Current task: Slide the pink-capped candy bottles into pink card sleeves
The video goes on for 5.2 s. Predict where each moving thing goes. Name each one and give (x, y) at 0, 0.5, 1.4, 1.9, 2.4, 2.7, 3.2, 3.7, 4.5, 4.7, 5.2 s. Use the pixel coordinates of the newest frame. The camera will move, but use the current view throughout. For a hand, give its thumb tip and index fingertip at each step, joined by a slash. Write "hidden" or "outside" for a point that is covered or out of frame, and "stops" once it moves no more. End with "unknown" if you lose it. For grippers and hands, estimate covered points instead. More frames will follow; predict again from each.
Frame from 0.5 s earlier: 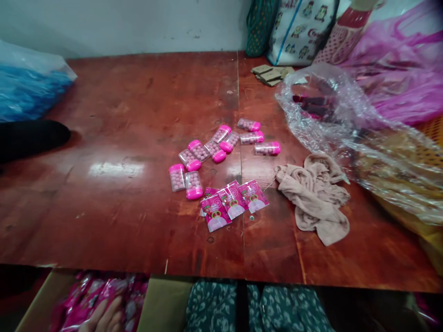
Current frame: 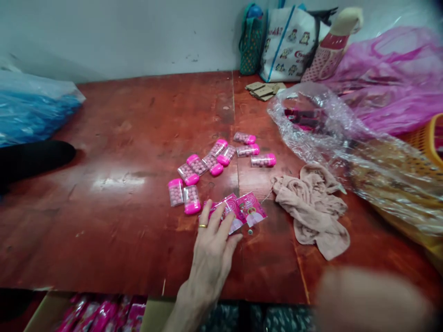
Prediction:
beige cloth: (312, 208) (313, 192) (310, 204) stops
pink printed sleeve: (251, 209) (251, 209) (238, 202) (233, 201) (236, 205) (260, 200) (252, 209) (246, 212) (234, 213) (234, 209) (227, 219)
pink printed sleeve: (232, 213) (232, 213) (232, 213) (231, 206) (231, 210) (234, 211) (231, 210) (234, 203) stops

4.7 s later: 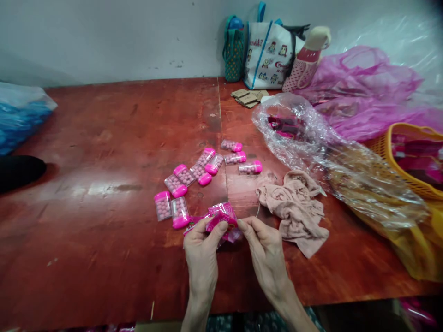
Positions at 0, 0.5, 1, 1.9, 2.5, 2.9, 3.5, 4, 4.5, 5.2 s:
pink printed sleeve: (224, 221) (217, 232) (216, 229) (215, 234) (203, 263) (193, 273) (137, 269) (139, 258) (144, 250) (170, 246)
pink-capped candy bottle: (180, 212) (180, 212) (180, 212) (180, 212) (180, 212) (180, 212) (180, 212) (180, 218) (190, 231) (205, 242)
left hand: (224, 221)/(222, 218) (219, 229)/(206, 219) (208, 233)/(203, 230) (207, 241)/(209, 240) (198, 266)/(201, 261) (179, 273)/(182, 278) (118, 273)/(117, 272) (121, 259)/(123, 258) (131, 255)/(125, 256) (153, 250)/(149, 238)
right hand: (242, 223)/(235, 232) (229, 228)/(224, 237) (227, 229)/(221, 234) (225, 234)/(221, 244) (218, 258)/(217, 275) (203, 284)/(207, 264) (179, 218)/(181, 212) (187, 222)/(180, 215) (187, 244)/(193, 233) (207, 253)/(207, 243)

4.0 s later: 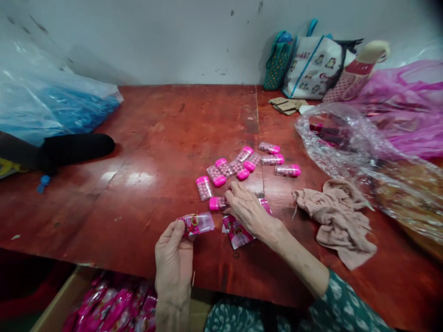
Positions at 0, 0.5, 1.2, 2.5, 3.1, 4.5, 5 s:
pink printed sleeve: (196, 224) (201, 218) (223, 220) (224, 217) (229, 215) (262, 210) (263, 207)
pink-capped candy bottle: (220, 203) (231, 214) (247, 226) (251, 235) (253, 236) stops
left hand: (185, 221)/(183, 222) (192, 219)/(187, 220) (212, 218)/(205, 209) (237, 218)/(244, 212) (243, 221)/(253, 215) (266, 236)/(262, 231) (262, 230)/(261, 229)
right hand: (230, 206)/(224, 199) (232, 223)/(240, 215) (252, 234)/(255, 225) (252, 242)/(259, 230) (257, 244)/(265, 230) (269, 223)/(260, 239) (272, 221)/(264, 239)

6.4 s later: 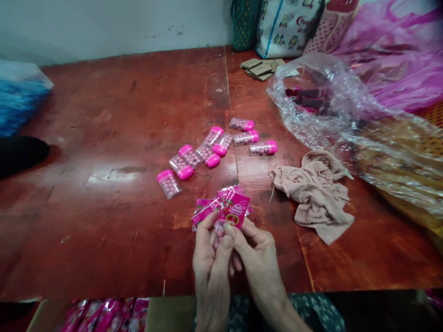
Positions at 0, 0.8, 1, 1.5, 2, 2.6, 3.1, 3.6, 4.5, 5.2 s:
pink printed sleeve: (234, 212) (222, 224) (206, 230) (207, 280) (176, 307) (200, 287) (193, 280) (189, 307) (196, 293) (206, 297)
pink-capped candy bottle: (224, 231) (228, 251) (214, 259) (219, 304) (200, 321) (215, 299) (206, 283) (194, 310) (201, 293) (210, 297)
left hand: (229, 231)/(220, 216) (218, 232)/(219, 229) (208, 239)/(211, 236) (217, 301)/(219, 275) (187, 317)/(194, 288) (209, 296)/(215, 273) (202, 279)/(194, 259) (182, 312)/(181, 291) (187, 301)/(188, 273) (209, 302)/(204, 281)
right hand: (228, 225)/(221, 230) (230, 236)/(233, 245) (214, 280)/(220, 237) (222, 319)/(224, 288) outside/(201, 295) (217, 322)/(214, 293) (229, 290)/(225, 259) (219, 308)/(210, 284) (215, 309)/(208, 281) (230, 300)/(221, 272)

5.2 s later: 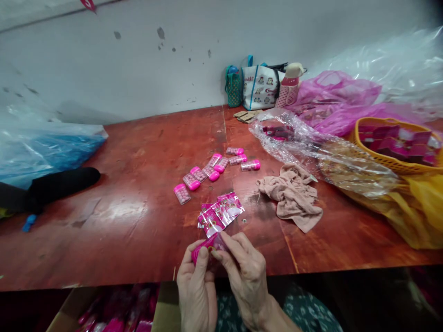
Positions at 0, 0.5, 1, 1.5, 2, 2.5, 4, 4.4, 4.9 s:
pink printed sleeve: (207, 248) (209, 249) (211, 248) (199, 256) hidden hidden hidden hidden hidden
pink-capped candy bottle: (209, 248) (211, 250) (213, 249) (201, 257) hidden hidden hidden hidden hidden
pink printed sleeve: (230, 206) (230, 206) (230, 206) (230, 206) (230, 206) (230, 206) (227, 200) (216, 202) (220, 211)
left hand: (209, 248)/(206, 244) (208, 245)/(208, 243) (210, 243)/(209, 240) (199, 253)/(195, 248) unknown
right hand: (222, 250)/(217, 232) (225, 243)/(217, 234) (228, 237)/(216, 233) (217, 249)/(205, 250) (286, 202)/(290, 192) (301, 201)/(293, 206) (237, 203)/(231, 202) (227, 212)/(225, 201) (231, 209)/(230, 222)

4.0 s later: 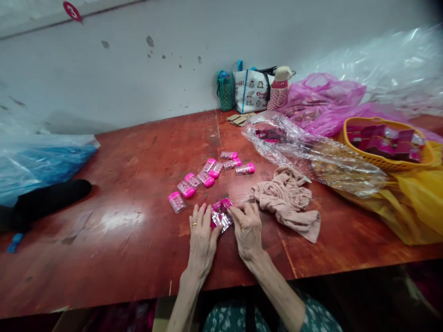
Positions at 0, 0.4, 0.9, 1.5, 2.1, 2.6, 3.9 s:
pink printed sleeve: (222, 207) (212, 210) (215, 218) (216, 221) (209, 223) (203, 233) (200, 233)
left hand: (217, 223)/(214, 208) (216, 209)/(217, 210) (219, 217)/(215, 213) (212, 223)/(209, 220) (207, 228)/(202, 221) (195, 224)/(194, 225) (188, 223)/(196, 221)
right hand: (232, 210)/(226, 209) (222, 220)/(219, 209) (226, 217)/(226, 231) (222, 220)/(218, 228) (216, 224)/(214, 234) (211, 226)/(217, 246) (208, 227)/(206, 232)

